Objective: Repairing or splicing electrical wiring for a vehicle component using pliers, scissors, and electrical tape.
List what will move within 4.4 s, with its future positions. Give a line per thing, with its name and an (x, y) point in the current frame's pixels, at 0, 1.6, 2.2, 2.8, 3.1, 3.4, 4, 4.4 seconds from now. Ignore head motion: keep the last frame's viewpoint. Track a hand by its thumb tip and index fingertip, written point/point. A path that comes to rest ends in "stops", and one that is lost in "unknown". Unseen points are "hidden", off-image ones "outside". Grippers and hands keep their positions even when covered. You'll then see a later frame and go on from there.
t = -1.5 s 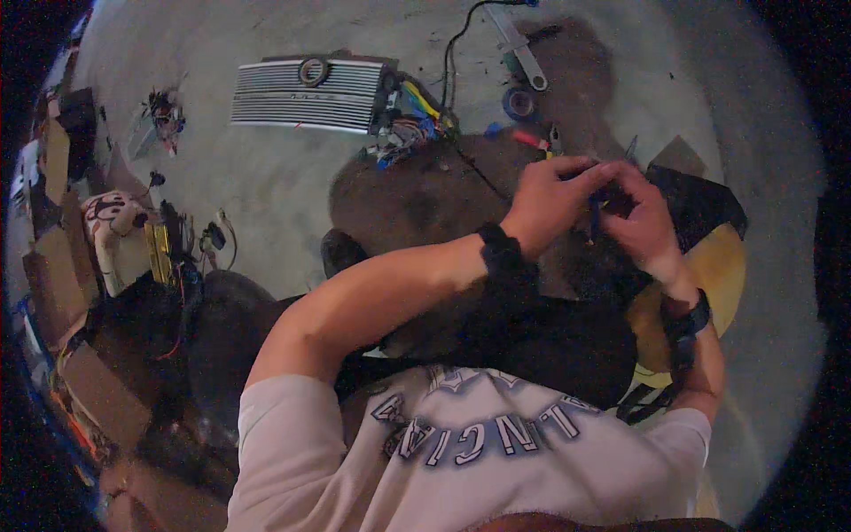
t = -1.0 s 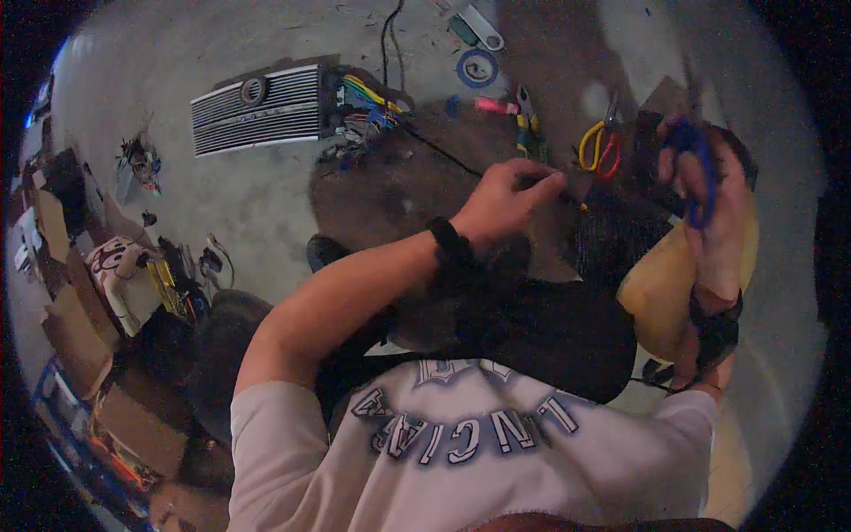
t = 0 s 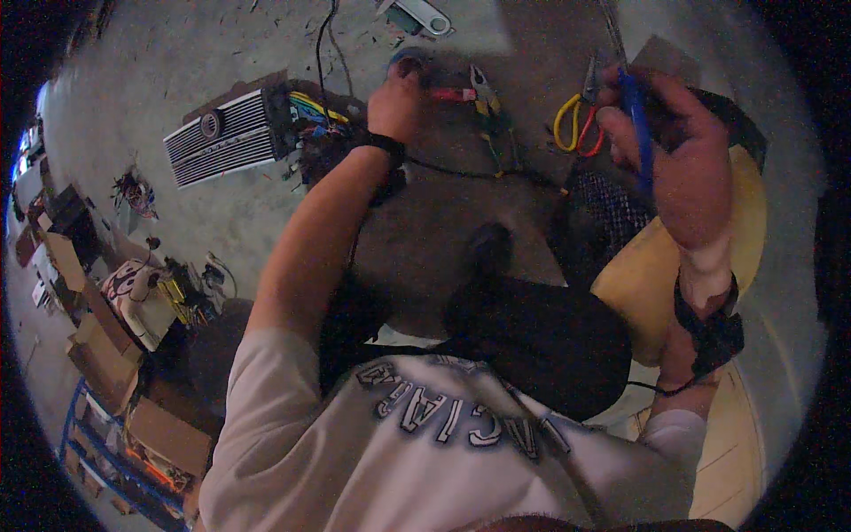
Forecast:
blue-handled scissors: (629, 93) (625, 126) (626, 133) (608, 126) (604, 126) (609, 107) (577, 101) (601, 107)
roll of blue electrical tape: (410, 66) (580, 90) (583, 116) (552, 123) (548, 123) (524, 134) (468, 132) (513, 127)
left hand: (417, 96)/(418, 74) (567, 117)/(556, 105) (579, 151)/(586, 133) (564, 160)/(558, 154) (563, 166)/(552, 155) (542, 153)/(532, 127) (502, 142)/(496, 135) (542, 144)/(530, 121)
right hand: (606, 116)/(610, 81) (593, 137)/(628, 87) (609, 149)/(632, 107) (606, 151)/(613, 101) (599, 142)/(602, 98) (593, 117)/(607, 83) (540, 127)/(558, 96) (568, 128)/(583, 85)

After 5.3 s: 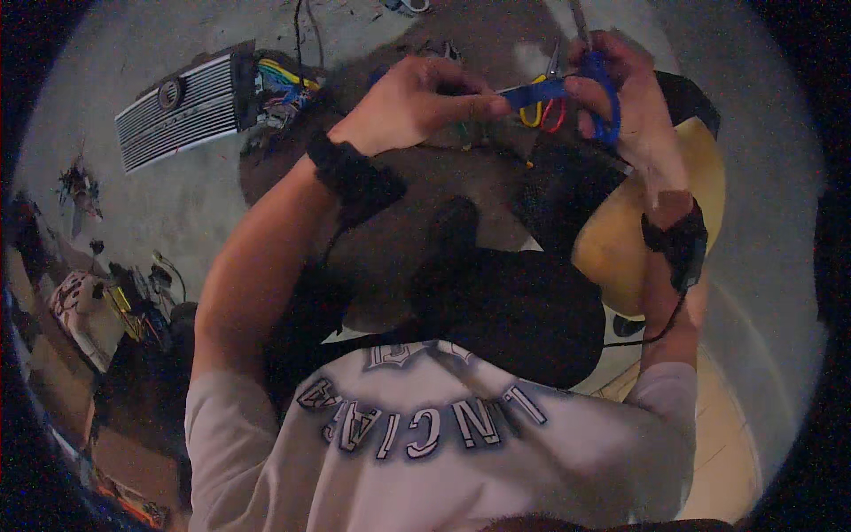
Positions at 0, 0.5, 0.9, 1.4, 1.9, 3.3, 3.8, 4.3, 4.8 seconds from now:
blue-handled scissors: (593, 66) (576, 82) (582, 115) (584, 119) (625, 112) (580, 159) (564, 162) (559, 156) (553, 152)
roll of blue electrical tape: hidden hidden hidden hidden (478, 129) (483, 154) (480, 164) (474, 162) (475, 155)
left hand: (496, 107)/(489, 100) (525, 138)/(528, 117) (530, 157)/(530, 138) (526, 155)/(524, 142) (499, 97)/(490, 94) (512, 112)/(511, 124) (507, 108)/(514, 119) (499, 101)/(505, 105) (496, 105)/(503, 105)
right hand: (566, 77)/(571, 49) (558, 109)/(548, 54) (588, 135)/(550, 87) (579, 133)/(540, 79) (606, 141)/(607, 78) (586, 187)/(575, 135) (570, 179)/(564, 137) (573, 171)/(561, 133) (568, 173)/(552, 130)

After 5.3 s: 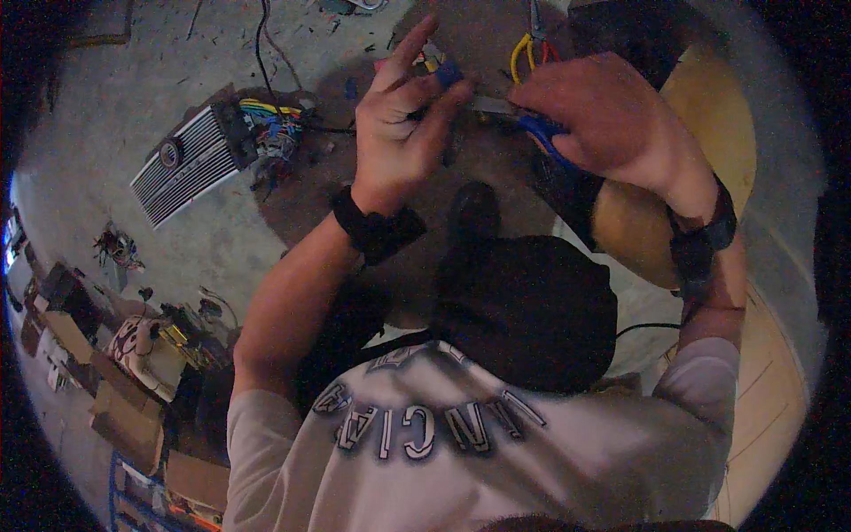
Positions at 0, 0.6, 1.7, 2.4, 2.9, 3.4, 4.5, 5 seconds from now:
blue-handled scissors: (527, 120) (521, 116) (489, 76) (474, 143) (467, 138) (457, 124) (413, 47) (428, 13)
roll of blue electrical tape: (445, 140) (454, 136) (417, 120) (400, 108) (400, 102) (378, 91) hidden hidden
left hand: (462, 95)/(455, 90) (459, 91)/(461, 80) (391, 81)/(372, 44) (349, 68)/(351, 32) (354, 61)/(354, 33) (330, 51)/(321, 27) (370, 32)/(386, 28) (378, 38)/(390, 40)
right hand: (554, 128)/(526, 93) (564, 123)/(524, 89) (526, 117)/(515, 79) (526, 150)/(513, 99) (517, 147)/(503, 105) (501, 159)/(485, 153) (520, 97)/(484, 118) (551, 84)/(496, 86)

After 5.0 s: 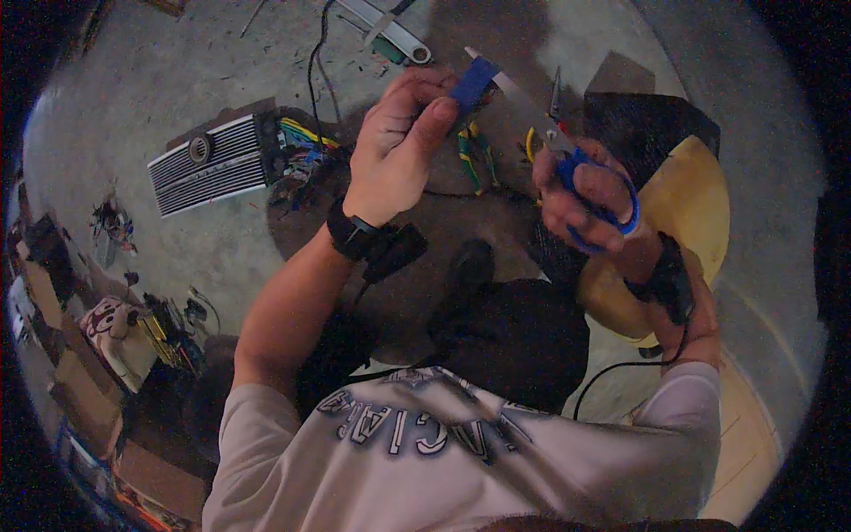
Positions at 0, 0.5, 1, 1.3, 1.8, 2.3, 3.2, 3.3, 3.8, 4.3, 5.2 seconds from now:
blue-handled scissors: (565, 154) (554, 151) (509, 200) (530, 173) (531, 164) (436, 127) (405, 143) stops
roll of blue electrical tape: hidden hidden hidden (419, 182) (402, 165) (360, 146) (372, 178) (384, 177) (390, 174) (447, 188) (456, 197)
scissors with yellow and red handles: (551, 122) (551, 122) (551, 122) (551, 122) (551, 122) (551, 122) (551, 122) (551, 122) (568, 118) (573, 108) (593, 137)
left hand: (448, 104)/(454, 106) (442, 121)/(447, 119) (441, 130)/(446, 107) (436, 150)/(447, 140) (405, 128)/(416, 123) (353, 110)/(361, 106) (379, 127)/(394, 128) (380, 126)/(397, 128) (374, 130)/(392, 128) (449, 167)/(448, 152) (452, 146)/(460, 139)
right hand: (585, 180)/(539, 171) (557, 174)/(528, 153) (518, 204)/(507, 178) (531, 174)/(525, 138) (543, 162)/(538, 127) (459, 127)/(446, 103) (449, 114)/(447, 96) (490, 100)/(496, 84) (557, 123)/(580, 111) (576, 130)/(581, 117) (586, 140)/(574, 87)

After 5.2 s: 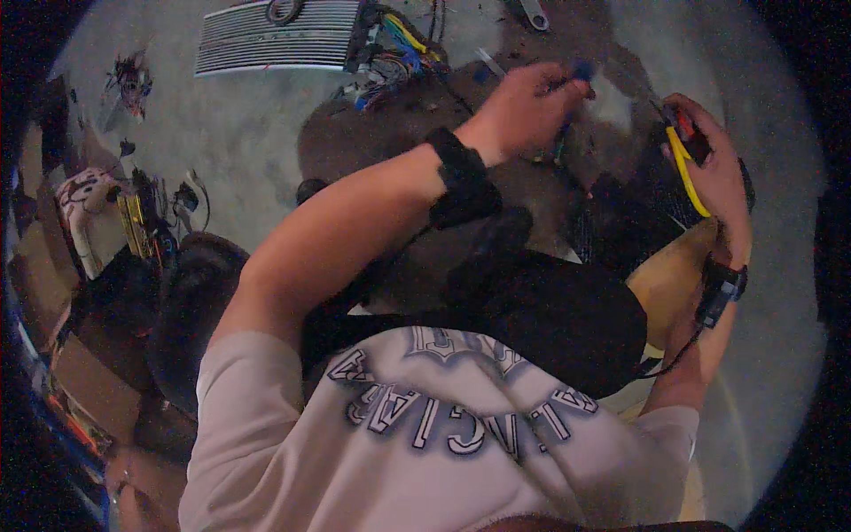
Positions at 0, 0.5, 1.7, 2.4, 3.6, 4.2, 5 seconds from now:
roll of blue electrical tape: (561, 136) (574, 83) (569, 106) (563, 115) (520, 120) stops
scissors with yellow and red handles: (678, 136) (703, 148) (672, 123) (670, 142) (618, 121) (587, 105) (587, 105)
black cable: (460, 101) (460, 101) (460, 101) (460, 101) (460, 101) (460, 101) (500, 135)
short strip of blue tape: hidden hidden hidden hidden hidden (530, 91) (535, 71)
left hand: (581, 91)/(578, 93) (545, 30)/(567, 40) (554, 62)/(572, 75) (558, 68)/(576, 77) (567, 129)/(564, 125) (529, 101)/(522, 104) (456, 77)/(453, 87)
right hand: (667, 138)/(671, 97) (672, 160)/(674, 109) (636, 145)/(633, 99) (662, 158)/(660, 119) (598, 105)/(610, 111) (535, 101)/(532, 102) (526, 76)/(524, 82)

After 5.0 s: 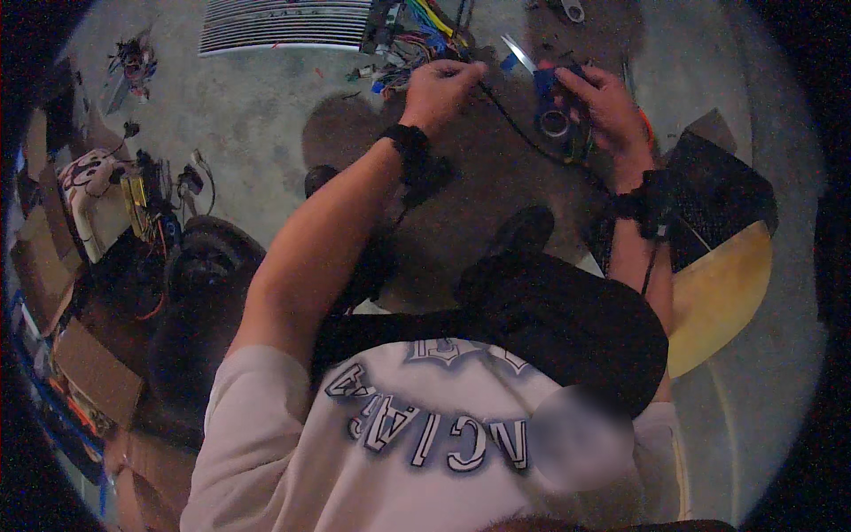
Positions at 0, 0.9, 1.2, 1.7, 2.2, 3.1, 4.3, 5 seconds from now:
black cable: (524, 136) (517, 134) (520, 132) (518, 129) (518, 130) (513, 130) (496, 84) (505, 88)
short strip of blue tape: (565, 72) (500, 53) (511, 48) (505, 49) (506, 51) (500, 54) stops
left hand: (483, 70)/(478, 79) (492, 71)/(485, 58) (489, 65)/(488, 59) (492, 59)/(498, 56) (486, 56)/(488, 58) (482, 58)/(483, 60) (476, 59)/(496, 63) (489, 59)/(499, 64)
right hand: (556, 76)/(552, 81) (508, 50)/(503, 50) (509, 50)/(500, 50) (514, 48)/(502, 47) (516, 48)/(504, 45) (510, 53)/(499, 53) (497, 69)/(509, 61) (511, 72)/(515, 56)

